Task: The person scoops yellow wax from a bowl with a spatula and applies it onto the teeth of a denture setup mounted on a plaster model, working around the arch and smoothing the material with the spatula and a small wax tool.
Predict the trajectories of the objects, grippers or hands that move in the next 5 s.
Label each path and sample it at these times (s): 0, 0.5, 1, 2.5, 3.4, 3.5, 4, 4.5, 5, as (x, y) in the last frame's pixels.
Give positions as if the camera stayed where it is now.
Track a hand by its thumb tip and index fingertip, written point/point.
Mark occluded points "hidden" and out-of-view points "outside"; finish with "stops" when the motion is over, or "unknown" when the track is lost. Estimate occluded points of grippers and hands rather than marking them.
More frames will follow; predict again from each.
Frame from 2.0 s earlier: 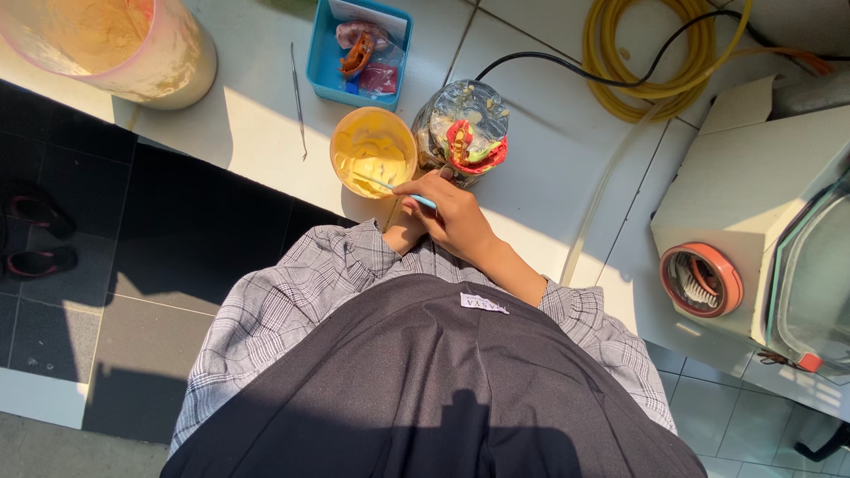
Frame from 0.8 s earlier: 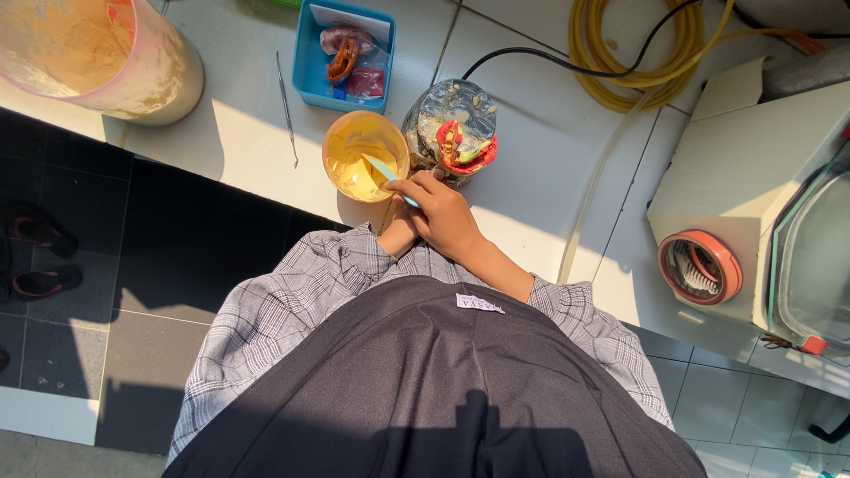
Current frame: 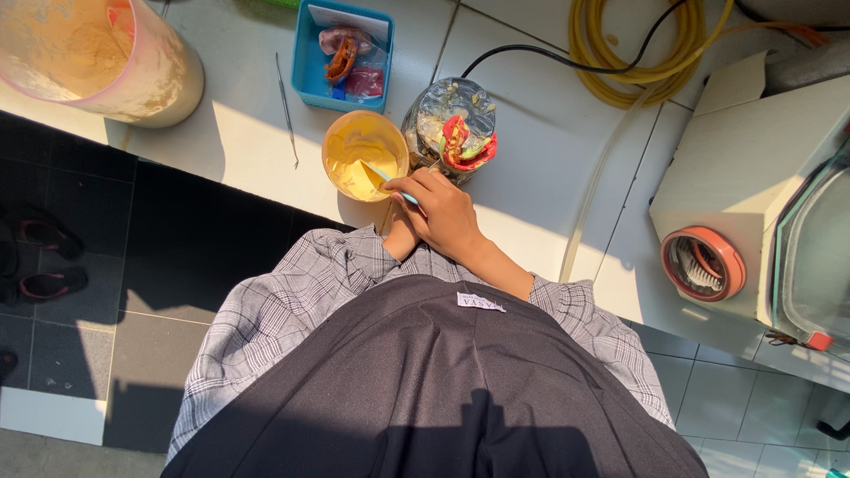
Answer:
light blue plastic spatula: (385, 179) (394, 192) (384, 189) (488, 182) (537, 175) stops
left hand: (443, 192)/(438, 183) (437, 186)/(436, 182) (436, 184)/(437, 182) (433, 177)/(437, 193) stops
right hand: (394, 199)/(391, 188) (408, 189)/(402, 185) (398, 201)/(393, 191) (555, 173)/(525, 184) (610, 166)/(573, 179) (611, 168)/(573, 179) (628, 171)/(585, 183) (610, 165)/(571, 177) (614, 167)/(573, 182)

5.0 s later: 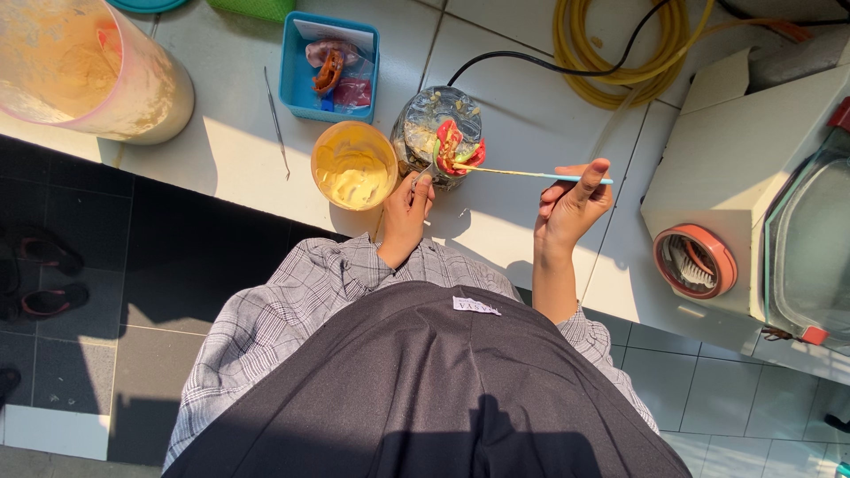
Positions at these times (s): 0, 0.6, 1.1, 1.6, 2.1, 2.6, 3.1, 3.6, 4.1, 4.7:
light blue plastic spatula: (531, 174) (541, 172) (550, 179) (551, 180) (551, 182) (547, 183) (528, 176) (532, 169) (525, 158) (535, 156)
right hand: (604, 167)/(565, 183) (625, 172)/(578, 183) (642, 182)/(590, 189) (645, 184)/(592, 191) (643, 187)/(591, 192) (638, 188)/(588, 192) (600, 187)/(559, 186) (606, 161)/(572, 169) (588, 138)/(567, 165) (614, 151)/(576, 163)

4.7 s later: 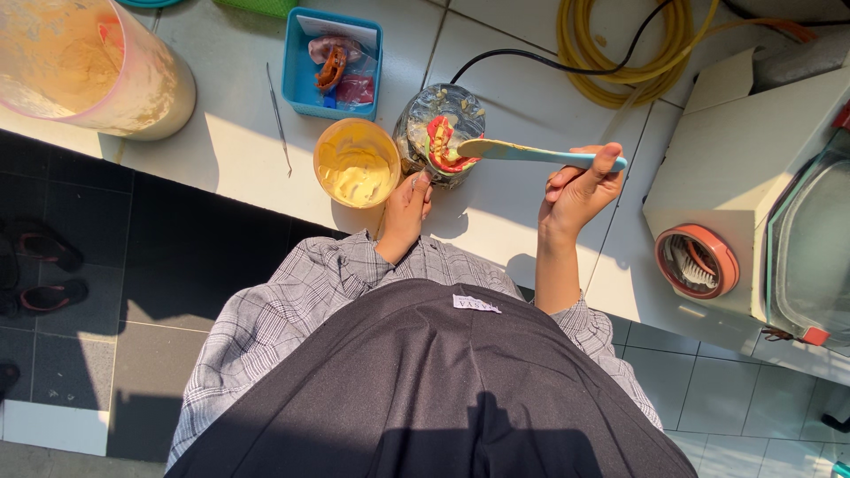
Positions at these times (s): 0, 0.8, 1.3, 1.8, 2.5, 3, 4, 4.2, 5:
light blue plastic spatula: (538, 155) (561, 164) (560, 165) (565, 162) (383, 185) (397, 194) (559, 172) (545, 167) (544, 164)
left hand: (423, 176)/(427, 198) (423, 176)/(425, 199) (424, 176)/(424, 200) (423, 175)/(424, 200) (426, 173)/(436, 171) (437, 193)/(437, 199) (424, 175)/(428, 196) stops
right hand: (617, 151)/(579, 163) (651, 171)/(603, 175) (649, 172)/(602, 176) (654, 175)/(605, 175) (412, 217)/(391, 189) (414, 190)/(402, 185) (649, 163)/(599, 175) (628, 156)/(587, 173) (624, 151)/(583, 169)

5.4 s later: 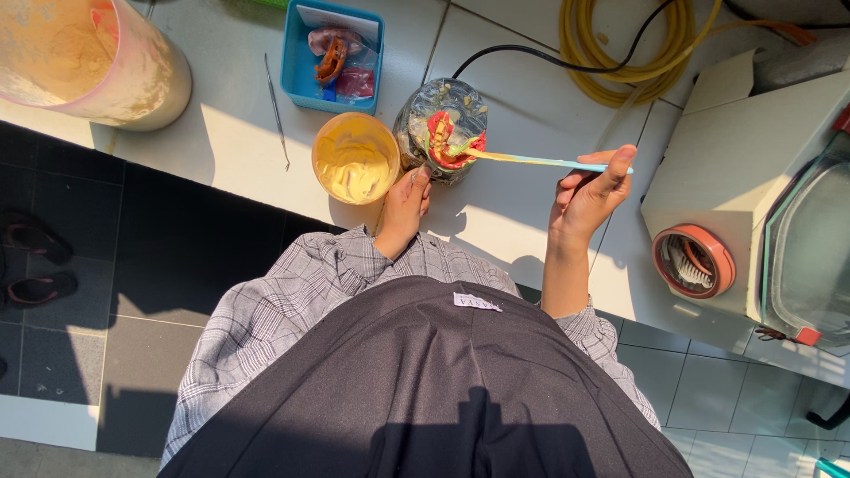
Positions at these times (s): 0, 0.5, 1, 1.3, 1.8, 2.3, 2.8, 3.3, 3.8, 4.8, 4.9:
light blue plastic spatula: (547, 162) (566, 161) (564, 162) (564, 165) (564, 166) (565, 166) (566, 165) (502, 171) (382, 189) (551, 165) (546, 162)
left hand: (422, 171)/(426, 192) (423, 172)/(425, 195) (423, 171)/(425, 195) (423, 172)/(425, 195) (423, 172)/(427, 193) (422, 171)/(430, 185) (420, 171)/(425, 192) (421, 170)/(425, 188) (432, 186)/(427, 166) (422, 171)/(425, 193) (422, 171)/(425, 193)
right hand: (636, 152)/(589, 168) (670, 162)/(621, 174) (668, 163)/(617, 174) (665, 165)/(616, 176) (665, 168)/(615, 179) (666, 170)/(616, 177) (663, 175)/(614, 177) (574, 180)/(544, 179) (393, 196)/(388, 187) (649, 161)/(593, 175) (643, 160)/(590, 173)

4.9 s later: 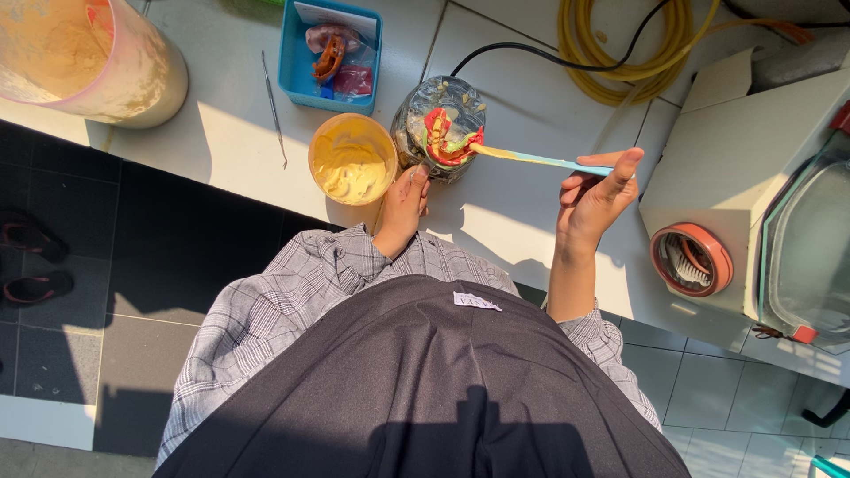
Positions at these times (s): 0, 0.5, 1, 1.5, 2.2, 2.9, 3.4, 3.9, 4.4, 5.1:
light blue plastic spatula: (545, 161) (543, 157) (542, 158) (551, 150) (559, 148) (528, 137) (526, 142) (525, 167) (514, 169) (584, 172)
right hand: (641, 158)/(588, 172) (638, 157)/(586, 169) (637, 161)/(584, 169) (650, 151)/(597, 161) (664, 159)/(608, 161) (589, 127)/(569, 149) (581, 130)/(564, 153) (594, 179)/(566, 179) (579, 187)/(553, 187) (647, 208)/(617, 199)

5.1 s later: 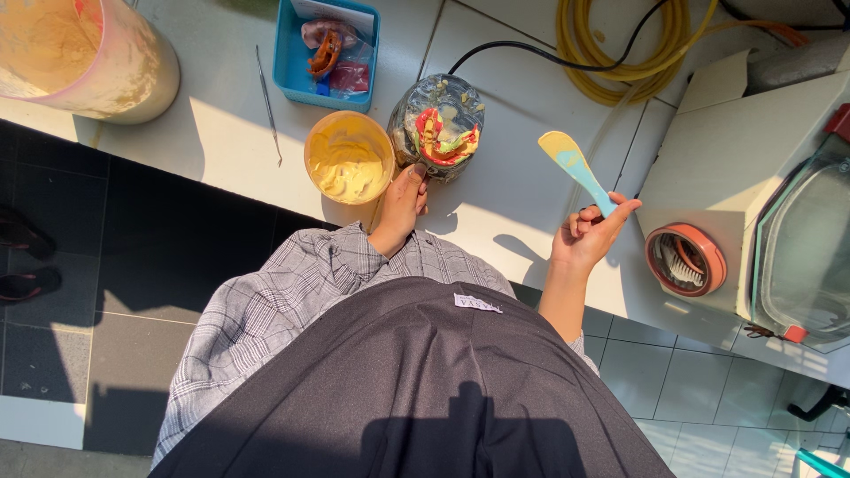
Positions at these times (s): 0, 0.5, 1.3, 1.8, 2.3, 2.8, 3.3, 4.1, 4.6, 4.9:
light blue plastic spatula: (579, 171) (569, 169) (564, 166) (561, 169) (553, 169) (535, 142) (497, 156) (466, 161) (525, 180) (540, 169)
red dental impression tray: (445, 139) (443, 140) (443, 137) (443, 138) (443, 137) (435, 141) (425, 143) (423, 143) (428, 144) (431, 146)
left hand: (417, 168)/(422, 188) (416, 165)/(428, 174) (416, 168)/(418, 194) (413, 169)/(414, 195) (412, 167)/(418, 187) (405, 173)/(410, 196) (399, 177)/(404, 203) (398, 180)/(410, 203) (402, 180)/(414, 203) (413, 178)/(421, 201)
right hand: (641, 207)/(612, 198) (632, 204)/(602, 195) (628, 200)/(600, 191) (623, 202)/(595, 194) (620, 202)/(589, 191) (565, 186)/(559, 180) (513, 194)/(516, 190) (478, 202)/(484, 184) (537, 215)/(541, 197) (548, 206)/(554, 189)

